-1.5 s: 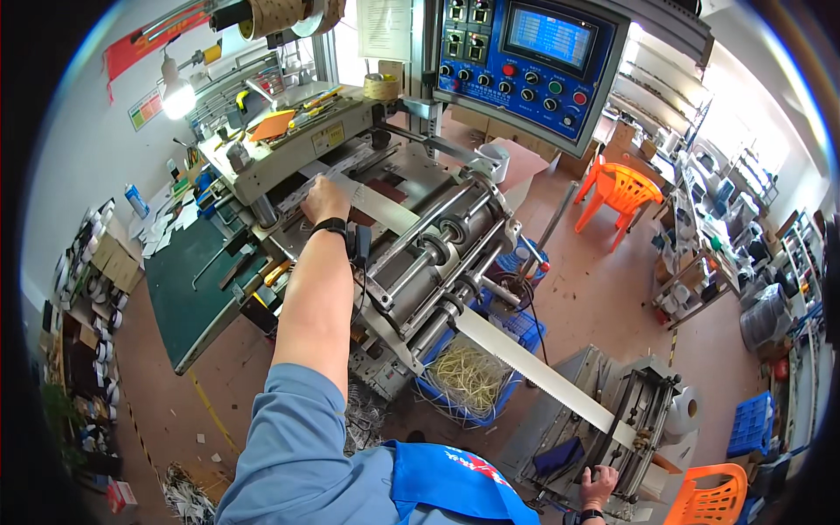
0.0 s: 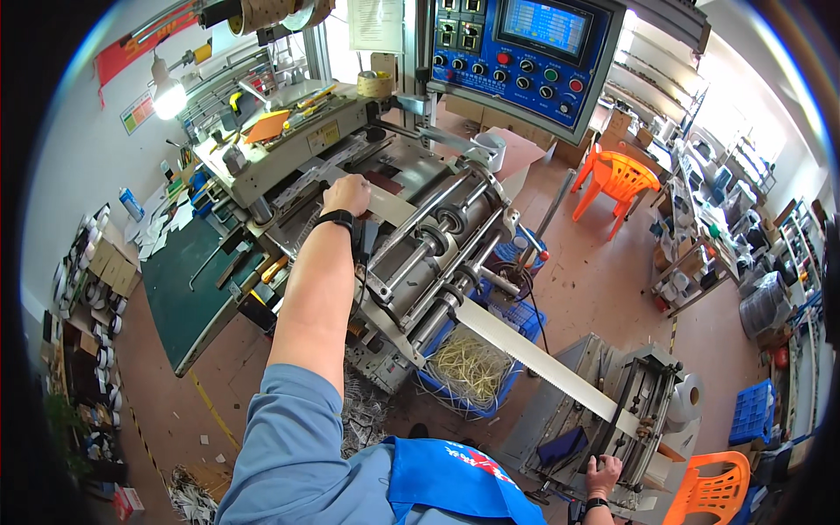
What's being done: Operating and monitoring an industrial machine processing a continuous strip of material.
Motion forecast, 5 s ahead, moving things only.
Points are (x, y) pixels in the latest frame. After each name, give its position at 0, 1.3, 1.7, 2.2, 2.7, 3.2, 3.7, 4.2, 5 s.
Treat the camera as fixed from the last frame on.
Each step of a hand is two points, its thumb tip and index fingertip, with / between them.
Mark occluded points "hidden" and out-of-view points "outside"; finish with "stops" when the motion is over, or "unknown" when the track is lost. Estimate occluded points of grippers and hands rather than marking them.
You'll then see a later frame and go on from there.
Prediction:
clear comb-like waste trim strip: (328, 192) (301, 209) (307, 203) (346, 206) (324, 219) (322, 241) (323, 243) (356, 204) (312, 207)
left hand: (364, 189)/(363, 185) (326, 171)/(319, 161) (330, 166)/(332, 145) (328, 176)/(321, 178) (313, 243)/(300, 239) (291, 297)/(279, 287) (286, 307)/(278, 303) (342, 214)/(336, 222) (279, 196)/(289, 218)

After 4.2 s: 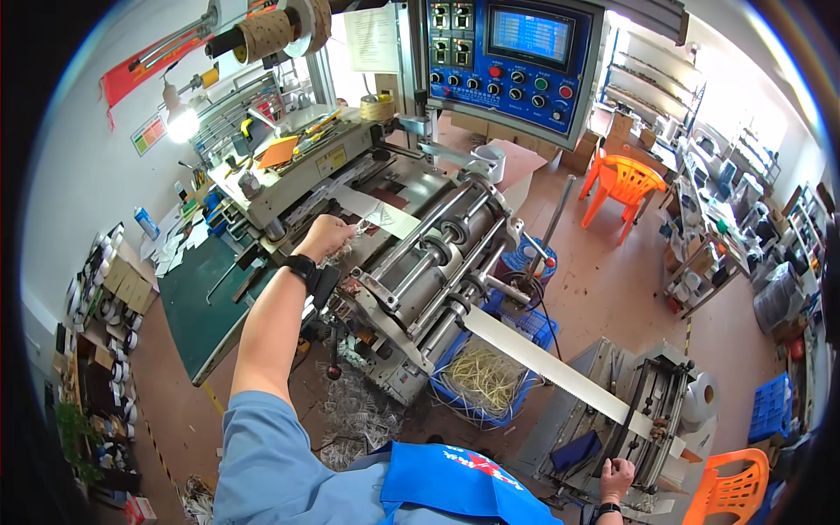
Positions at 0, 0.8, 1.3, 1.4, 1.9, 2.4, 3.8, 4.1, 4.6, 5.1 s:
clear comb-like waste trim strip: (365, 220) (323, 225) (339, 223) (341, 222) (358, 229) hidden hidden hidden hidden (337, 213)
left hand: (351, 230)/(347, 239) (291, 215)/(302, 236) (339, 206)/(325, 221) (352, 200)/(340, 207) (356, 213)/(350, 213) (330, 215)/(321, 213) (341, 183)/(331, 202) (328, 191)/(322, 198) (333, 212)/(330, 211) (316, 212)/(307, 217)

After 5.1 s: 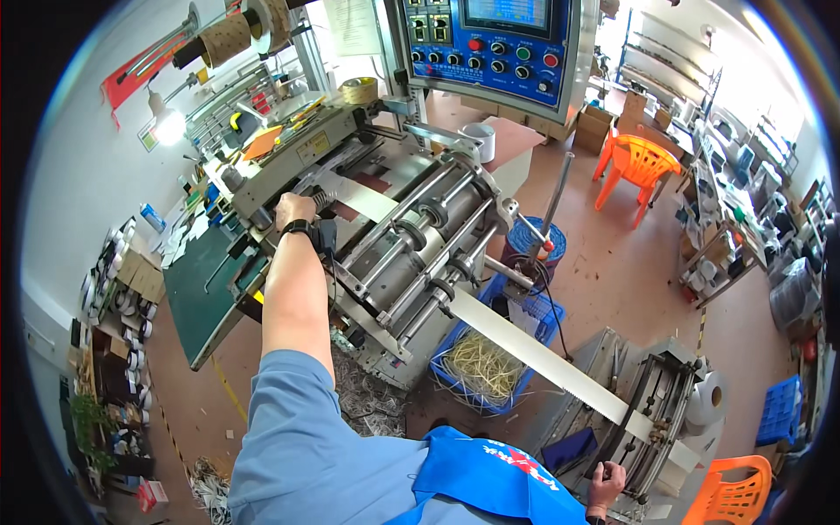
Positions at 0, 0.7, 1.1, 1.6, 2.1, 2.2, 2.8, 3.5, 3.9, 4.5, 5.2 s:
clear comb-like waste trim strip: (323, 199) (334, 203) (330, 197) (332, 196) (336, 206) (337, 208) (345, 201) (303, 194) (313, 191) (331, 196) (339, 204)
thin cream paper scrap: hidden hidden hidden hidden hidden hidden hidden hidden (535, 398) (510, 413) (446, 371)
left hand: (302, 199)/(295, 205) (326, 182)/(310, 192) (332, 180)/(318, 189) (333, 184)/(321, 189) (338, 192)/(333, 194) (340, 193)/(334, 194) (343, 195)/(332, 198) (295, 193)/(282, 196) (307, 178)/(284, 199) (337, 183)/(323, 190) (346, 195)/(341, 196)

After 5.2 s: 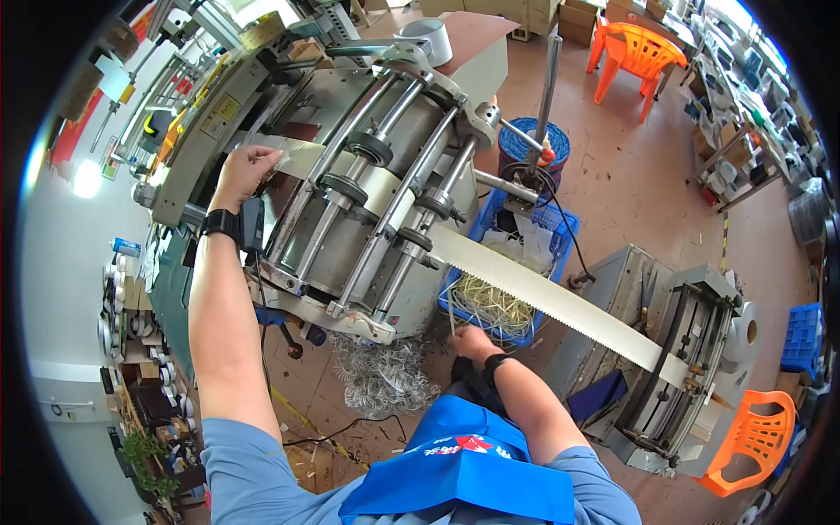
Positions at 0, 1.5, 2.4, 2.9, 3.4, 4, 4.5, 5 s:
clear comb-like waste trim strip: (273, 168) (238, 188) (268, 163) (268, 170) (271, 169) (285, 166) (299, 164) (307, 159)
left hand: (276, 155)/(274, 157) (239, 166)/(236, 171) (241, 145)/(239, 160) (256, 155)/(247, 166) (256, 157)/(249, 162) (249, 154)/(251, 148) (254, 150)/(253, 144) (286, 149)/(278, 154)
right hand: (457, 331)/(456, 334) (618, 407)/(624, 396) (642, 418)/(642, 418) stops

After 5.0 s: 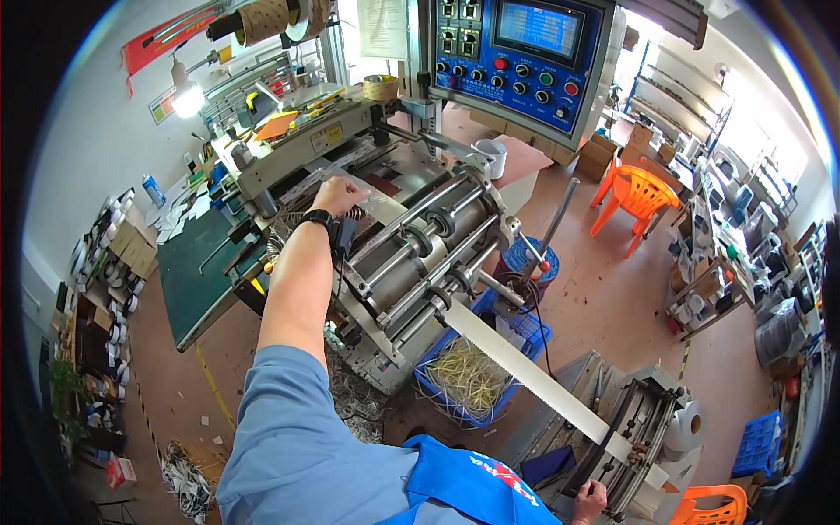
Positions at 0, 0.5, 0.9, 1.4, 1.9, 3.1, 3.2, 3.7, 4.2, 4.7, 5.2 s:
clear comb-like waste trim strip: (357, 209) (361, 211) (320, 206) (325, 218) (321, 234) (313, 250) (310, 252) (328, 233) (347, 220) (311, 214) (314, 215)
left hand: (364, 193)/(354, 194) (365, 207)/(356, 204) (303, 204)/(293, 203) (293, 221)/(278, 222) (300, 307)/(294, 297) (265, 352)/(266, 362) (254, 355)/(256, 365) (207, 323)/(207, 333) (335, 219)/(333, 214) (285, 222)/(275, 235) (281, 214)/(281, 242)
right hand: (590, 482)/(590, 483) (589, 483)/(591, 483) (590, 483)/(591, 483) (589, 482)/(592, 482) (588, 482)/(592, 482) (589, 480)/(593, 484) (589, 480)/(593, 484) (589, 481)/(591, 483) (592, 480)/(594, 483) (562, 459)/(562, 460) (548, 437)/(548, 438)

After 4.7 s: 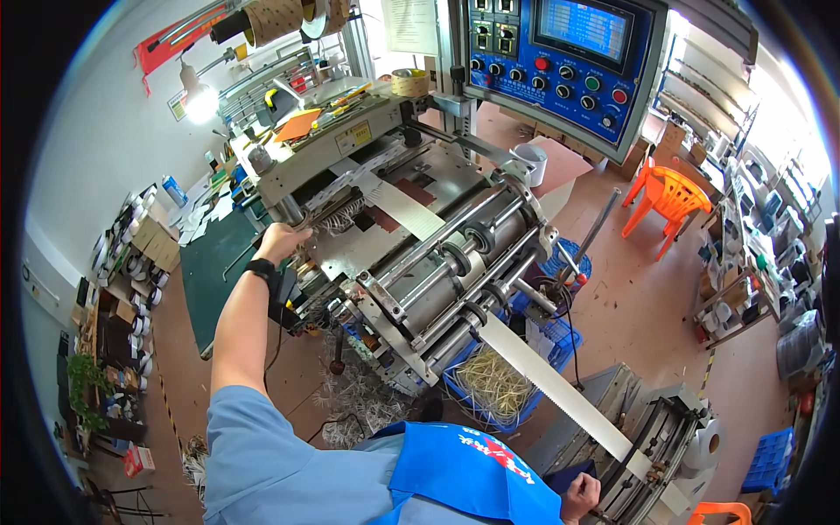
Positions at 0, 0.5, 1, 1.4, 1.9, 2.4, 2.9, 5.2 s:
clear comb-like waste trim strip: (339, 218) (342, 220) (346, 218) (358, 203) (359, 207) hidden hidden (355, 204)
left hand: (312, 229)/(300, 242) (306, 223)/(307, 251) (366, 167)/(357, 187) (373, 178)/(363, 185) (372, 188)/(366, 193) (369, 195)/(374, 196) (358, 189)/(351, 194) (374, 183)/(372, 189)
right hand: (584, 476)/(583, 477) (573, 456)/(573, 456) (604, 489)/(604, 490) (607, 503)/(607, 503) stops

